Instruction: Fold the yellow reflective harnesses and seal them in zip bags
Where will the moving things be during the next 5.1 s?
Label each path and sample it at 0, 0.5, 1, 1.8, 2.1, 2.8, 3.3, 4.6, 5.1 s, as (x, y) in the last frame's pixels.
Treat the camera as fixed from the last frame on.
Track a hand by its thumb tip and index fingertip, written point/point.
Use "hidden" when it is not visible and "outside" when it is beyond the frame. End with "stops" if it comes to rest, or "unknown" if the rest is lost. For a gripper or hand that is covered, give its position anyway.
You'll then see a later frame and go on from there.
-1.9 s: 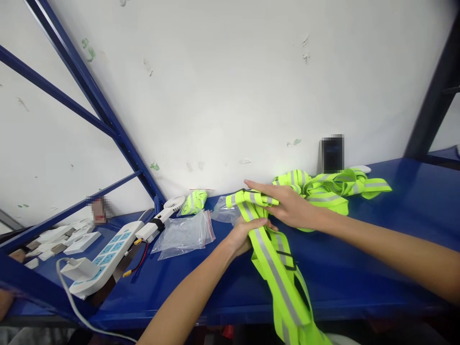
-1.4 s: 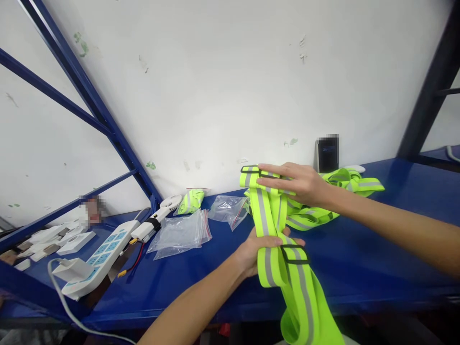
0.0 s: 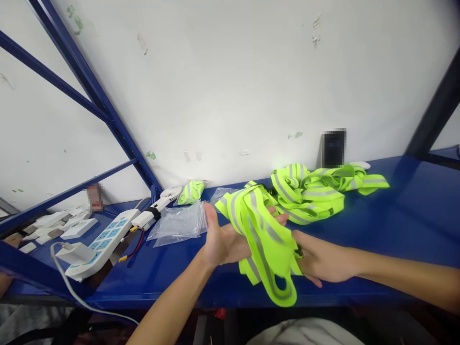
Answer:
yellow reflective harness: (262, 240) (266, 229) (265, 195) (261, 192) (268, 204) (272, 189) (268, 191) (278, 217) (259, 197)
left hand: (211, 204)/(281, 209) (233, 198)/(278, 210) (269, 197)/(269, 190) (272, 201)/(268, 194) (270, 204)/(273, 199) (238, 188)/(266, 184) (267, 192)/(263, 199) (282, 242)/(287, 190) (269, 217)/(261, 176)
right hand: (295, 271)/(283, 272) (277, 236)/(273, 235) (273, 193)/(264, 191) (264, 181)/(258, 175) (280, 182)/(269, 185) (280, 207)/(271, 207) (274, 213)/(268, 212) (289, 220)/(286, 231) (307, 186)/(289, 180)

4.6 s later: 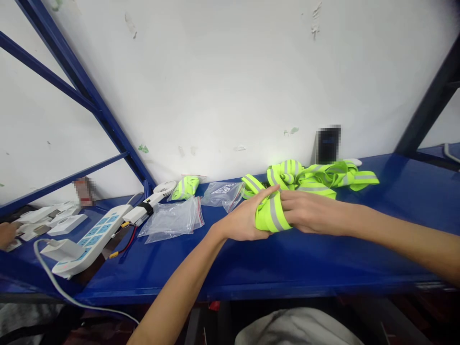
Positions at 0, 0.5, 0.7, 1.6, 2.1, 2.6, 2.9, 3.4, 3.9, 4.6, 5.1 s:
yellow reflective harness: (272, 213) (253, 193) (269, 195) (257, 197) (259, 201) (256, 202) (258, 201) (272, 188) (259, 198) (261, 201) (263, 203)
left hand: (275, 237)/(281, 186) (262, 213)/(256, 172) (273, 212)/(264, 175) (251, 188)/(249, 200) (247, 186)/(247, 200) (243, 182)/(243, 198) (254, 187)/(249, 201) (233, 217)/(236, 182) (231, 193)/(231, 196) (246, 201)/(250, 200) (239, 206)/(254, 185)
right hand: (282, 215)/(278, 227) (301, 182)/(282, 176) (268, 204)/(262, 167) (263, 181)/(250, 172) (265, 209)/(245, 182) (265, 207)/(251, 192) (265, 218)/(271, 206) (274, 204)/(294, 188) (257, 213)/(270, 209) (253, 213)/(261, 210) (260, 222)/(261, 215)

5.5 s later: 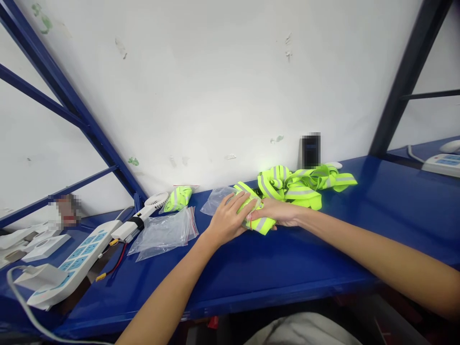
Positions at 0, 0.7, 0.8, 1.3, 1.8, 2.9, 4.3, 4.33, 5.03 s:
yellow reflective harness: (254, 211) (248, 210) (244, 213) (234, 204) (237, 205) (231, 246) (238, 254) stops
clear zip bag: (226, 203) (226, 205) (229, 210) (232, 205) (235, 206) (231, 248) (239, 256) stops
left hand: (249, 222)/(256, 203) (253, 219)/(254, 195) (256, 223)/(260, 198) (243, 210)/(242, 190) (253, 219)/(243, 188) (238, 205)/(234, 216) (249, 212)/(244, 217) (249, 213)/(245, 217) (249, 217)/(246, 219)
right hand: (246, 218)/(248, 218) (249, 207)/(255, 214) (252, 208)/(257, 214) (251, 223)/(237, 209) (249, 225)/(247, 220) (244, 224)/(240, 212) (250, 216)/(253, 223) (250, 216)/(253, 223) (248, 220)/(255, 226)

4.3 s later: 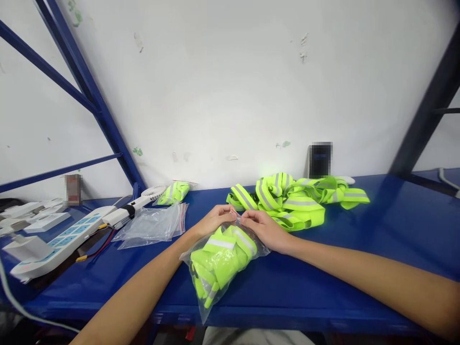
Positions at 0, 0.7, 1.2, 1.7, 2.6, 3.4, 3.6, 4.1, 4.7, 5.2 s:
yellow reflective harness: (221, 259) (221, 258) (224, 257) (219, 229) (189, 189) (189, 189) (189, 189) hidden hidden hidden
clear zip bag: (221, 261) (221, 261) (224, 260) (220, 225) (189, 187) (189, 187) (189, 187) hidden hidden hidden
yellow reflective harness: (286, 203) (286, 203) (286, 203) (286, 203) (274, 209) (230, 204) (229, 209) (217, 186) (198, 190) (208, 173)
right hand: (239, 220)/(242, 228) (236, 223)/(244, 232) (258, 238)/(274, 249) (240, 182)/(242, 195) (260, 196)/(250, 194) (217, 148)/(206, 143) (217, 159)/(193, 152) (251, 140)/(256, 141) (232, 168)/(219, 162) (236, 125)/(238, 132)

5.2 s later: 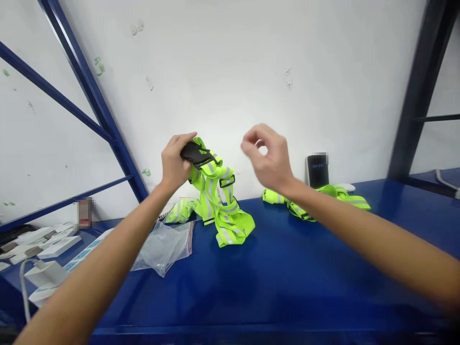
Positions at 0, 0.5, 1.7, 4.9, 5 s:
yellow reflective harness: (217, 192) (230, 214) (236, 194) (237, 206) (236, 206)
left hand: (193, 153)/(200, 137) (223, 188)/(218, 169) (202, 177)/(211, 189) (213, 185)/(241, 183) (214, 185)/(241, 182)
right hand: (239, 152)/(240, 156) (222, 200)/(239, 202) (240, 155)/(239, 154) (249, 237)/(238, 229) (250, 240)/(239, 231)

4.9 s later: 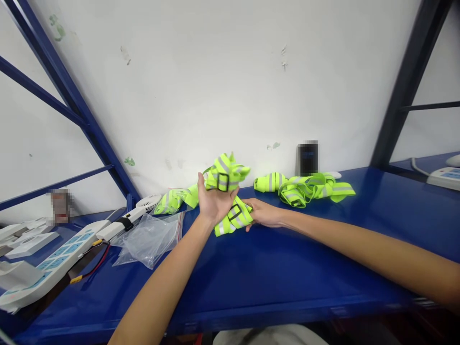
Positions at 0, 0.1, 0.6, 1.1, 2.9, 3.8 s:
yellow reflective harness: (229, 195) (227, 194) (237, 221) (234, 213) (216, 200) hidden
left hand: (202, 172)/(232, 170) (203, 172)/(232, 170) (239, 191)/(264, 208) (221, 211)/(241, 186) (203, 184)/(200, 181) unknown
right hand: (240, 224)/(229, 217) (242, 227)/(231, 219) (250, 231)/(239, 224) (246, 213)/(241, 197) (252, 219)/(242, 223) (249, 217)/(245, 181)

